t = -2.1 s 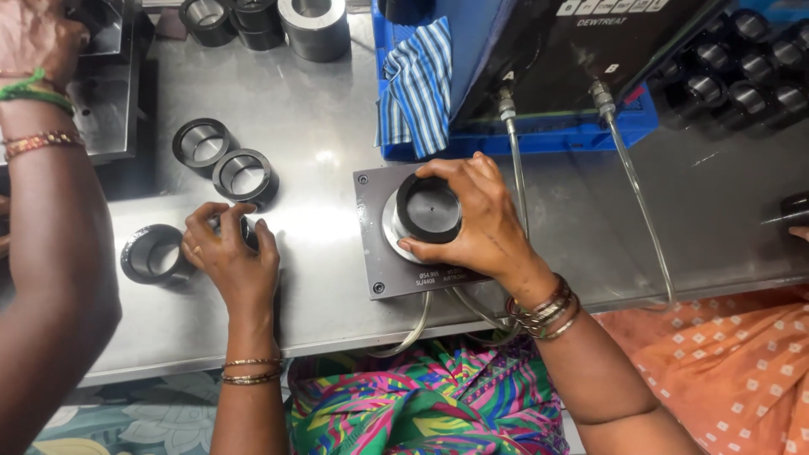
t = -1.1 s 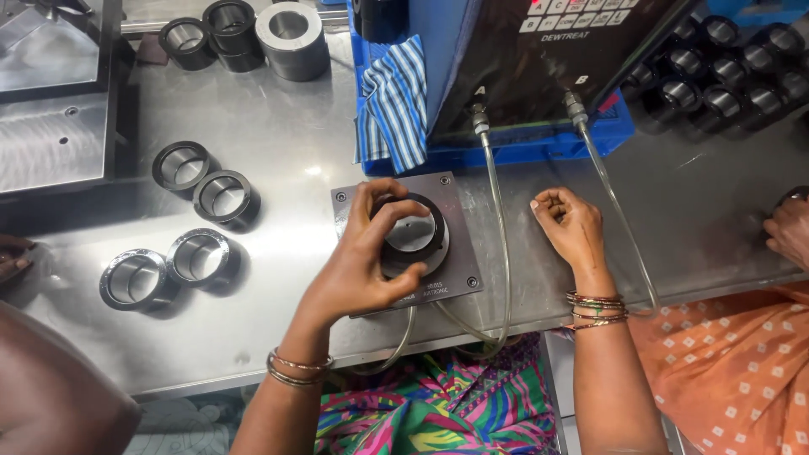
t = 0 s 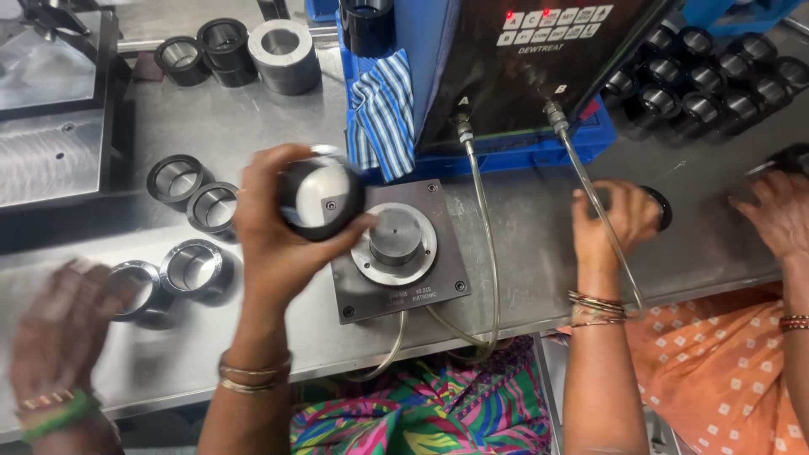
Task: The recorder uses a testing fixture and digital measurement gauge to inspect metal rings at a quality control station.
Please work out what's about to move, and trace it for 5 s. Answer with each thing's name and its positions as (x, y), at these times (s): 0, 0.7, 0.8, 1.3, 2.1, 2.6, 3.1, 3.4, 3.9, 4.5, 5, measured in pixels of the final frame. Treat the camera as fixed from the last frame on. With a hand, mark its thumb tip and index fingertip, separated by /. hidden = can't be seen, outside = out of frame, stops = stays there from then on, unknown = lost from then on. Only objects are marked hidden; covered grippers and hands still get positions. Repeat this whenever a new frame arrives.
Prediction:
black flanged metal ring: (320, 196) (254, 250) stops
black flanged metal ring: (646, 209) (638, 215) (632, 219) (601, 244) (428, 246) (399, 233) (406, 234) (406, 234) (406, 235) (425, 244) (424, 247)
left hand: (371, 225)/(315, 162) (290, 259)/(247, 228) (289, 258)/(245, 227) (288, 260)/(245, 231) (291, 260)/(247, 232) (292, 259)/(248, 229) (316, 257)/(272, 227) (451, 273)/(405, 200) (445, 270)/(405, 200) (439, 279)/(419, 208) (440, 277)/(417, 211)
right hand: (575, 195)/(593, 191) (604, 214)/(631, 204) (596, 221)/(622, 212) (570, 252)/(611, 231) (407, 279)/(424, 206) (376, 267)/(386, 196) (513, 238)/(533, 218) (560, 262)/(575, 256) (558, 257)/(581, 246) (554, 254)/(575, 244) (567, 269)/(581, 262)

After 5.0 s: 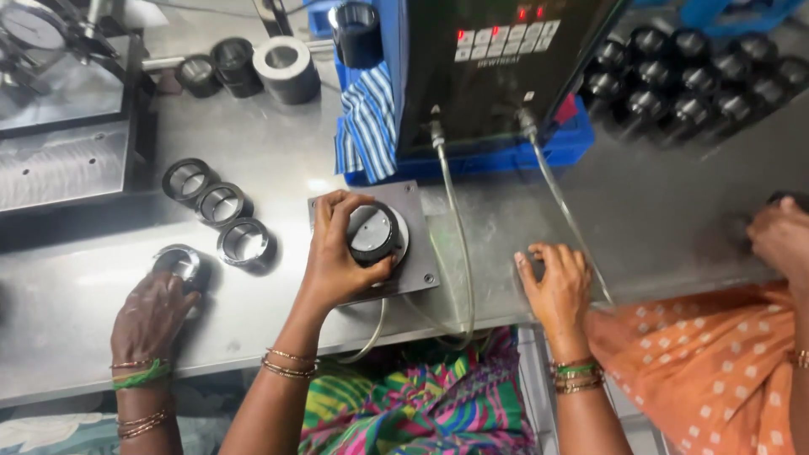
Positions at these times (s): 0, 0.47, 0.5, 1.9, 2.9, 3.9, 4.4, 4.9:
black flanged metal ring: (370, 233) (361, 215) (362, 214) (266, 183) (278, 226) (215, 234) stops
black flanged metal ring: hidden hidden hidden (571, 232) (352, 205) (357, 213) stops
left hand: (389, 260)/(366, 201) (381, 246)/(361, 192) (381, 246)/(363, 193) (318, 205)/(269, 159) (311, 246)/(278, 208) (368, 259)/(370, 207) (369, 258)/(364, 204) (383, 254)/(359, 191)
right hand: (519, 258)/(533, 253) (519, 243)/(528, 242) (518, 244)/(528, 242) (541, 238)/(579, 215) (333, 238)/(351, 169) (495, 224)/(502, 218) (471, 220)/(478, 212) (469, 220)/(477, 212)

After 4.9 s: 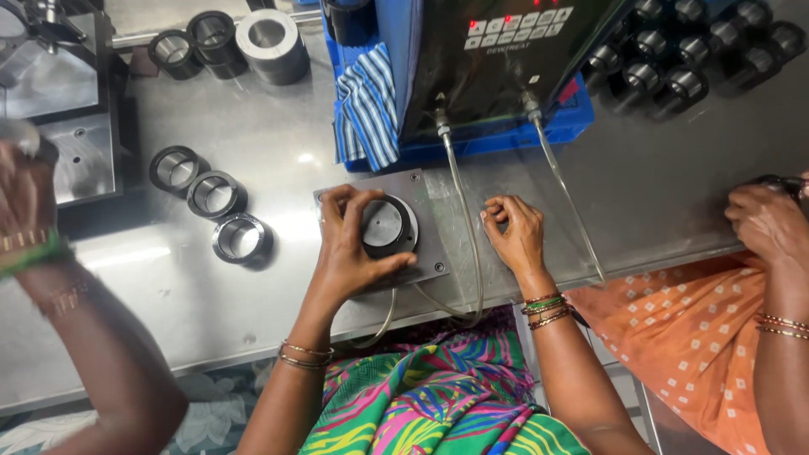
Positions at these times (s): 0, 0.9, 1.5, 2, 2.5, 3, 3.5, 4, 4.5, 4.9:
black flanged metal ring: (383, 222) (387, 228) (383, 234) (308, 222) (298, 265) (248, 238) stops
black flanged metal ring: hidden hidden hidden (609, 200) (595, 202) (566, 219) (451, 249) (345, 243) (366, 238) (370, 239)
left hand: (408, 258)/(383, 198) (413, 257)/(386, 198) (407, 253)/(381, 205) (351, 238)/(304, 198) (325, 281)/(292, 249) (358, 171)/(353, 164) (337, 172)/(338, 166) (324, 168)/(321, 151) (377, 278)/(373, 188) (368, 273)/(381, 217)
right hand: (483, 213)/(491, 205) (485, 214)/(491, 206) (484, 221)/(489, 212) (485, 223)/(490, 214) (552, 200)/(586, 185) (539, 216)/(581, 201) (436, 263)/(462, 213) (337, 258)/(336, 205) (472, 202)/(490, 184) (505, 207)/(514, 197)

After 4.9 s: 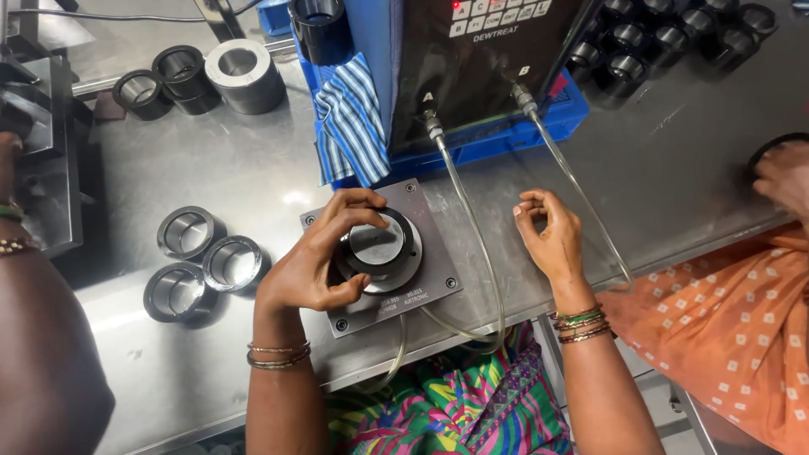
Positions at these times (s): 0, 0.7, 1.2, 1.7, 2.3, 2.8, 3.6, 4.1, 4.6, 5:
black flanged metal ring: (377, 241) (376, 241) (383, 246) (384, 249) (279, 327) (217, 307) (189, 318) stops
black flanged metal ring: hidden hidden hidden (605, 189) (583, 201) (550, 228) (352, 259) (367, 248) stops
left hand: (375, 291)/(384, 221) (399, 297)/(384, 206) (411, 303)/(378, 202) (411, 271)/(382, 215) (312, 328)/(261, 301) (248, 294)/(231, 287) (226, 223)/(260, 206) (389, 276)/(355, 208) (394, 283)/(366, 209) (394, 281)/(365, 206)
right hand: (519, 206)/(527, 195) (514, 211)/(522, 197) (519, 209)/(526, 198) (534, 199)/(547, 191) (547, 211)/(579, 189) (519, 240)/(556, 207) (340, 289)/(349, 218) (519, 193)/(531, 182) (516, 197)/(525, 187) (503, 202)/(529, 176)

